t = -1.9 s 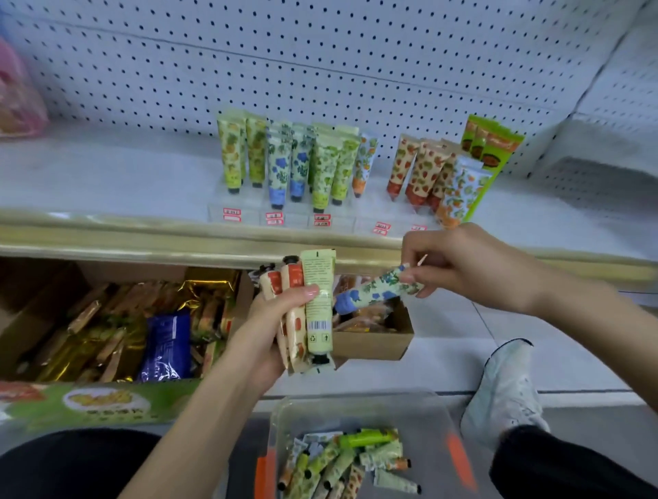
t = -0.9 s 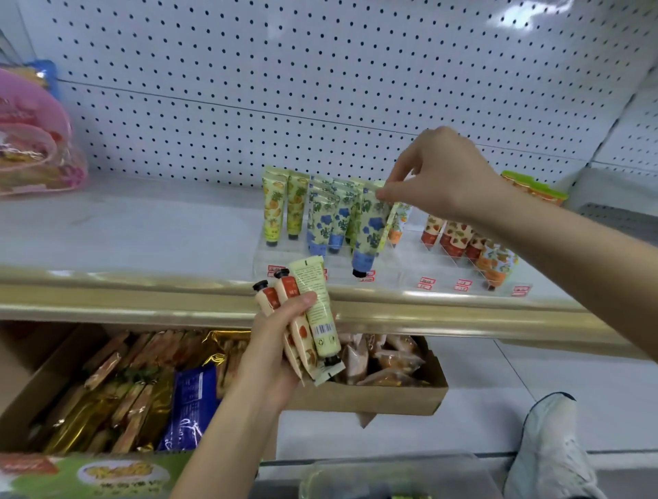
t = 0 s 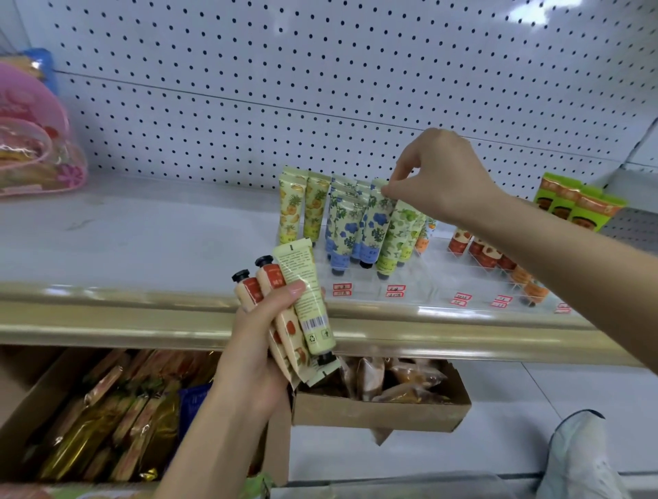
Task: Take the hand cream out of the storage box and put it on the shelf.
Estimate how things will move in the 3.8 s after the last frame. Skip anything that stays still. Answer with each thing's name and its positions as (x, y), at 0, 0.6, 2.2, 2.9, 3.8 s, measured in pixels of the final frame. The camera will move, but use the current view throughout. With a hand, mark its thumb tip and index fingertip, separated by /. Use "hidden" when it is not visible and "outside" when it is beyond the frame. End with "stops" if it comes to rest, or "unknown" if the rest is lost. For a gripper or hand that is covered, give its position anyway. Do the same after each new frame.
yellow-green pineapple hand cream tube: (306, 299) (329, 303) (391, 330) (399, 319) (317, 212)
strawberry hand cream tube: (285, 317) (303, 314) (362, 356) (363, 359) (252, 310)
strawberry hand cream tube: (261, 320) (280, 320) (339, 357) (340, 358) (222, 312)
left hand: (308, 292)/(311, 271) (330, 295)/(325, 272) (399, 333)/(405, 311) (402, 349)/(401, 321) (251, 267)/(255, 266)
right hand: (393, 184)/(390, 189) (387, 192)/(386, 199) (386, 281)/(382, 281) (399, 286)/(384, 266) (307, 179)/(337, 158)

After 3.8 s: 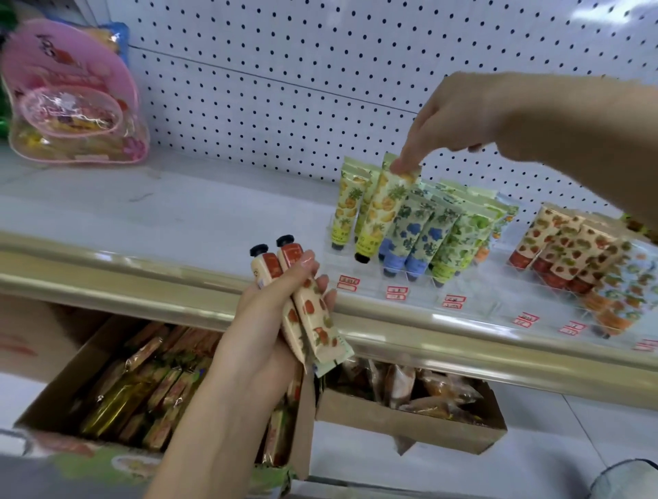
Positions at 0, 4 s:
strawberry hand cream tube: (311, 303) (339, 322)
strawberry hand cream tube: (281, 302) (301, 322)
left hand: (317, 260)/(315, 258) (354, 291)/(350, 284)
right hand: (381, 172)/(409, 152) (395, 177)/(398, 176)

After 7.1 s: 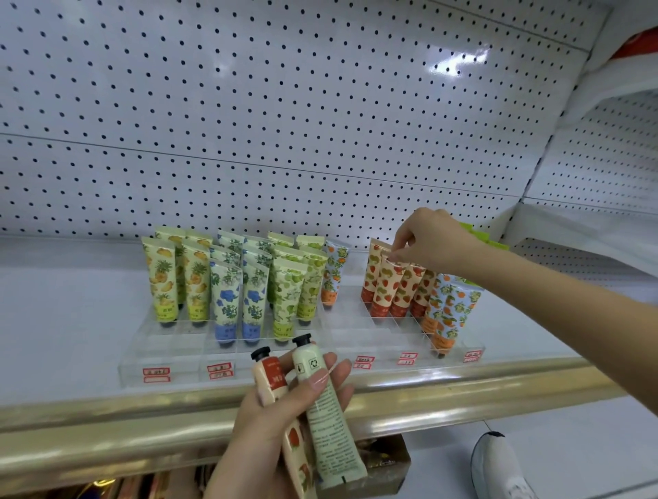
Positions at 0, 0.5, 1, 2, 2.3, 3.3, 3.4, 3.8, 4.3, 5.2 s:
blue floral hand cream tube: (326, 414) (339, 401) (324, 406) (295, 416) (305, 387) (227, 309) (222, 311) (219, 319) stops
strawberry hand cream tube: (286, 422) (297, 422) (283, 437) (195, 485) (202, 473) (126, 474) (124, 473) (118, 481) (134, 475) (178, 445)
left hand: (324, 380)/(317, 362) (340, 376)/(334, 347) (320, 384)/(325, 345) (256, 446)/(267, 423) (260, 422)/(275, 402) (168, 400)/(192, 379) (168, 396)/(184, 382) (160, 398)/(186, 393) (174, 383)/(191, 388) (135, 373)/(219, 375)
right hand: (388, 253)/(396, 257) (385, 239)/(389, 239) (328, 426)/(331, 455) (309, 421)/(306, 382) (331, 388)/(333, 385) (227, 268)/(238, 282) (223, 271)/(237, 285) (222, 287)/(228, 295) (223, 284)/(231, 294) (217, 460)/(228, 455)

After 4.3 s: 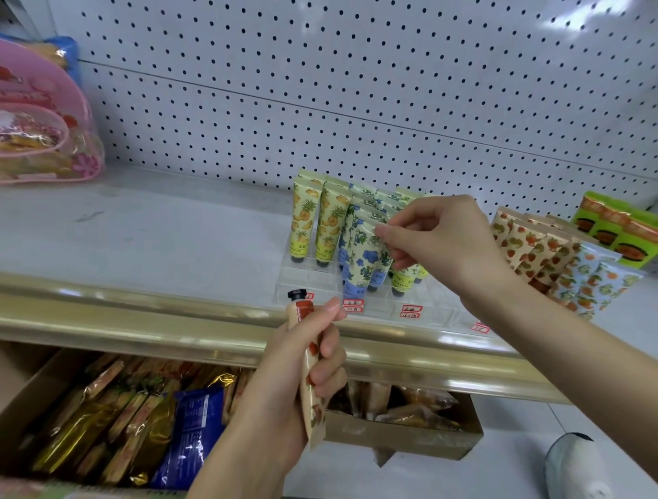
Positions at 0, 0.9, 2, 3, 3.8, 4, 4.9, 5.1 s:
strawberry hand cream tube: (309, 368) (358, 354) (584, 258) (562, 271) (558, 271) (557, 272) (597, 283) (597, 283)
left hand: (349, 301)/(343, 312) (326, 285)/(385, 302) (532, 375)/(478, 320) (509, 390)/(454, 322) (511, 388)/(455, 321) (512, 389)/(455, 321) (533, 413)/(472, 333) (525, 468)/(455, 368)
right hand: (375, 226)/(384, 236) (391, 370)/(390, 371) (587, 220)/(597, 232) (569, 240)/(578, 251) (567, 240)/(578, 249) (565, 240)/(573, 249) (580, 306)/(570, 250) (596, 410)/(576, 317)

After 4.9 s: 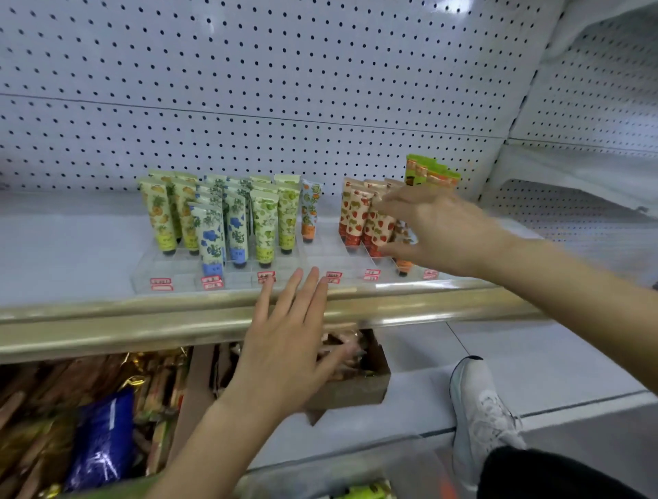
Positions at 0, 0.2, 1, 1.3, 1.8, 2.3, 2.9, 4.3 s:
left hand: (354, 337)/(320, 287) (338, 377)/(300, 318) outside outside outside outside outside outside
right hand: (377, 246)/(375, 203) (380, 320)/(379, 255) outside outside outside outside outside outside

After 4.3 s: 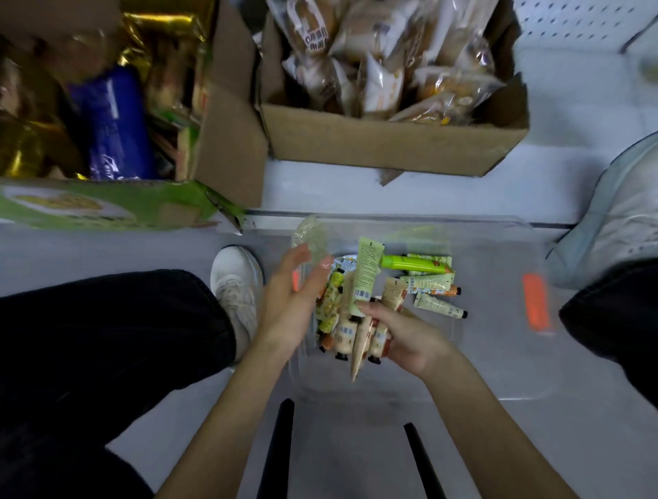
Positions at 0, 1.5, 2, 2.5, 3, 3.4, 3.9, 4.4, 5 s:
strawberry hand cream tube: (387, 317) (455, 303) (463, 307) outside hidden hidden hidden hidden hidden
bunch of green and strawberry hand cream tubes: (359, 309) (379, 348) (374, 353) (521, 76) hidden hidden hidden hidden hidden
left hand: (332, 255)/(314, 241) (394, 306)/(402, 308) (420, 342)/(416, 313) outside unknown
right hand: (356, 309)/(352, 303) (417, 298)/(400, 287) (444, 274)/(417, 269) unknown

